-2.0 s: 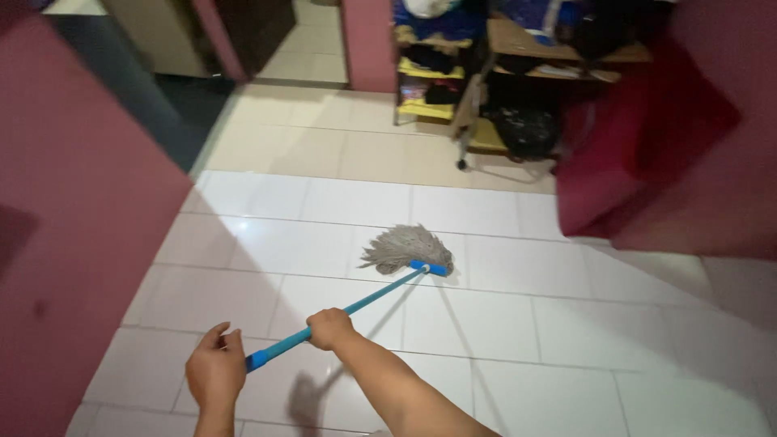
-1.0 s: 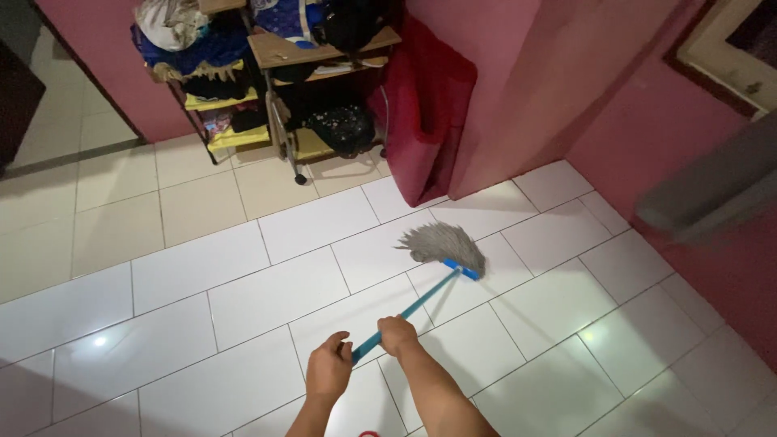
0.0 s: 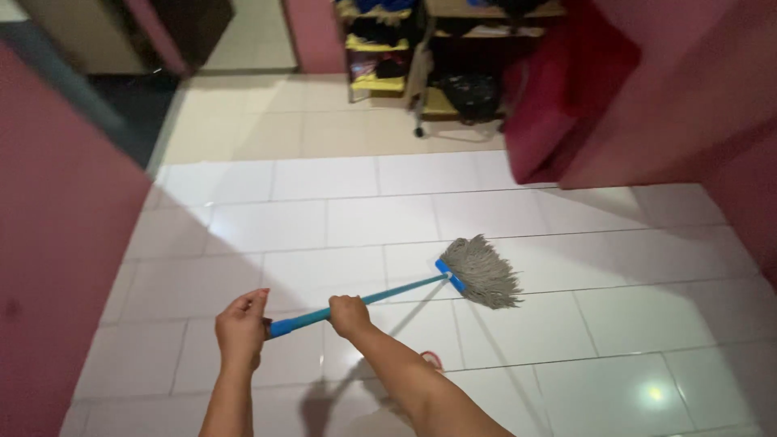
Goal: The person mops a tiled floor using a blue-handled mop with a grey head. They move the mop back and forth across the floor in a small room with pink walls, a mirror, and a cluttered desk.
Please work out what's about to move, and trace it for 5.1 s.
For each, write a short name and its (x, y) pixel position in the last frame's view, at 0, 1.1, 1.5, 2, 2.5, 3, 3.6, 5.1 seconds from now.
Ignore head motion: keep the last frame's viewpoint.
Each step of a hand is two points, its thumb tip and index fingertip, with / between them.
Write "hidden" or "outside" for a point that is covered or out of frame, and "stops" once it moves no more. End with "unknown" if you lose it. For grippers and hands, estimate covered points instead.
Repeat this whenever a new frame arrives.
blue-handled mop with grey head: (398, 290) (264, 352) (347, 328) (451, 311) (520, 327) (531, 378) (395, 406) outside
left hand: (263, 293)/(268, 291) outside (174, 401)/(171, 397) (341, 344)/(340, 337) (422, 339)/(417, 330) (420, 368)/(407, 347) outside outside
right hand: (326, 314)/(335, 310) (193, 428)/(205, 421) (276, 387)/(287, 383) (383, 348)/(386, 345) (440, 350)/(448, 346) (435, 385)/(449, 387) outside outside

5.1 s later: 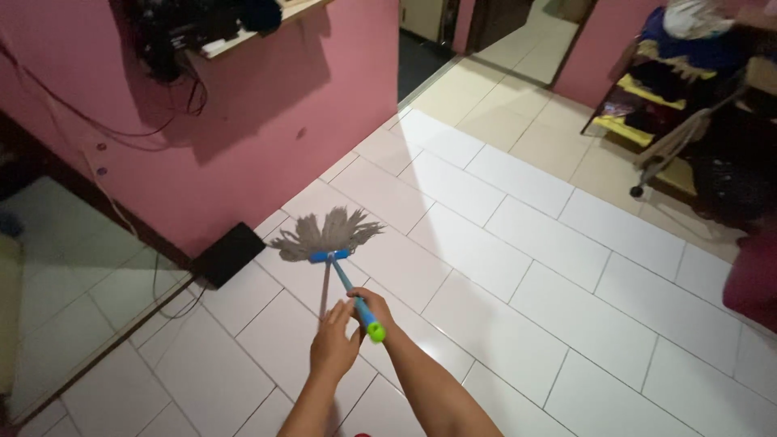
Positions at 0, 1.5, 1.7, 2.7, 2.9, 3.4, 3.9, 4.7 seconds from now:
blue-handled mop with grey head: (341, 277) (354, 233) (368, 232) (583, 293) (646, 322) (673, 385) (635, 325) (554, 196)
left hand: (360, 328)/(352, 300) (394, 269)/(391, 248) (409, 268)/(400, 250) (606, 344)/(593, 323) (677, 389)/(660, 361) outside (673, 414)/(668, 410) (591, 252)/(584, 248)
right hand: (350, 306)/(347, 295) (399, 247)/(396, 247) (446, 240)/(440, 248) outside/(766, 389) outside outside outside (707, 232)/(693, 245)

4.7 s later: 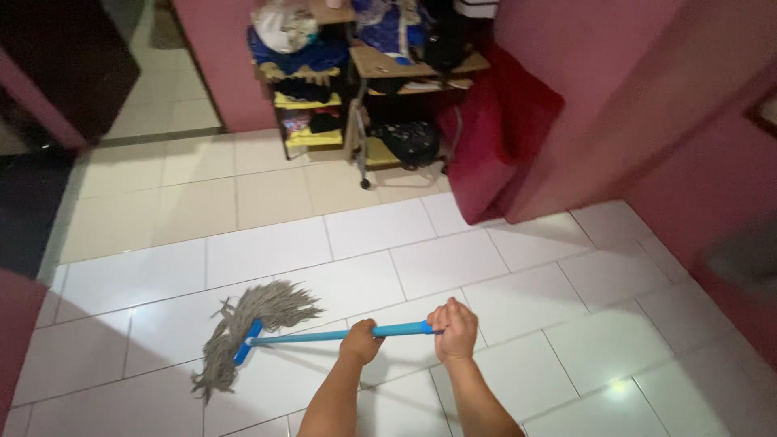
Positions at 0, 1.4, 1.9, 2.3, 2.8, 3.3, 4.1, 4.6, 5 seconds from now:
blue-handled mop with grey head: (308, 337) (253, 403) (309, 342) (387, 262) (499, 243) (450, 254) (298, 235) (208, 279) (141, 353)
left hand: (383, 335)/(376, 333) (280, 381)/(263, 389) (348, 303)/(329, 304) (442, 273)/(432, 256) (539, 285)/(534, 279) (514, 293)/(512, 287) (358, 258)/(358, 254) (288, 268)/(286, 263) (227, 308)/(225, 307)
right hand: (449, 298)/(451, 322) (258, 294)/(281, 310) (373, 232)/(386, 251) (508, 224)/(512, 246) (605, 267)/(594, 271) (611, 287)/(624, 300) (411, 213)/(416, 231) (323, 202)/(333, 217) (238, 224)/(254, 235)

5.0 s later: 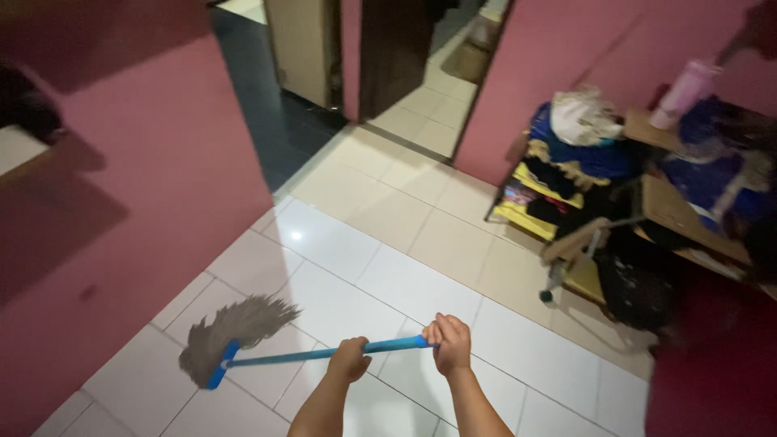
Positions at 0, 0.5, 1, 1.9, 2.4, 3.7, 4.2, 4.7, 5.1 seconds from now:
blue-handled mop with grey head: (295, 357) (260, 406) (367, 379) (488, 293) (592, 305) (455, 226) (369, 231) (437, 270) (459, 285)
left hand: (368, 358)/(367, 354) (342, 368)/(330, 370) (397, 356)/(381, 359) (556, 327)/(546, 308) (634, 388)/(635, 375) (487, 270)/(486, 273) (403, 255)/(399, 256) (419, 285)/(412, 288) (476, 306)/(479, 290)
right hand: (437, 315)/(444, 340) (383, 306)/(398, 328) (444, 293)/(457, 312) (655, 315)/(651, 331) (770, 406)/(743, 422) (567, 264)/(565, 278) (464, 211)/(474, 226) (492, 229)/(496, 245) (585, 269)/(589, 290)

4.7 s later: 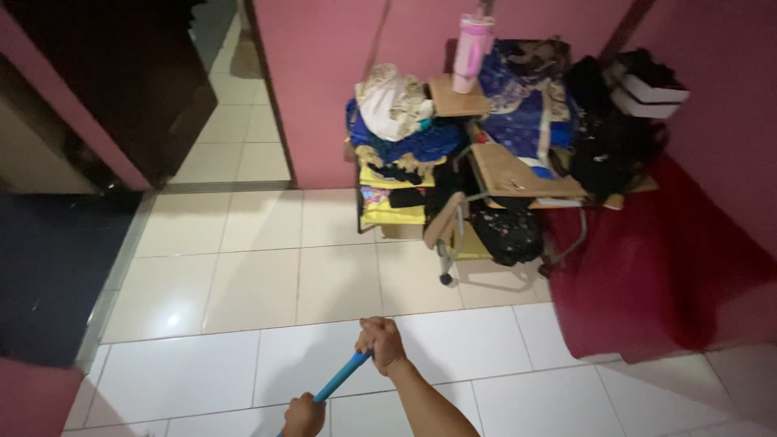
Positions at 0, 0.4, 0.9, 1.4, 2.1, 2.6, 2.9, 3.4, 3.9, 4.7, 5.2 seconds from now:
blue-handled mop with grey head: (327, 391) (359, 404) (485, 377) (564, 434) outside outside outside outside outside outside outside
left hand: (319, 401)/(314, 404) (391, 380)/(386, 356) (533, 397)/(545, 372) outside outside outside outside outside outside outside outside
right hand: (359, 322)/(372, 343) (475, 333)/(490, 359) (698, 424)/outside outside outside outside outside outside outside outside outside

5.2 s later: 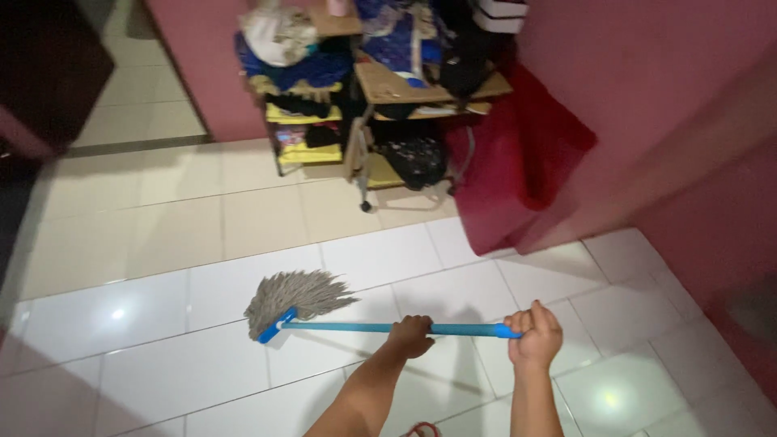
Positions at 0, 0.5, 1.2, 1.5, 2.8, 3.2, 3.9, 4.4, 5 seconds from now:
blue-handled mop with grey head: (357, 327) (220, 360) outside outside outside outside outside outside outside
left hand: (433, 339)/(431, 328) (311, 342)/(309, 333) (213, 406)/(213, 404) (262, 411)/(257, 407) outside outside outside outside outside
right hand: (534, 302)/(535, 326) (368, 290)/(376, 313) (239, 346)/(259, 362) (298, 364)/(318, 385) outside outside outside outside outside

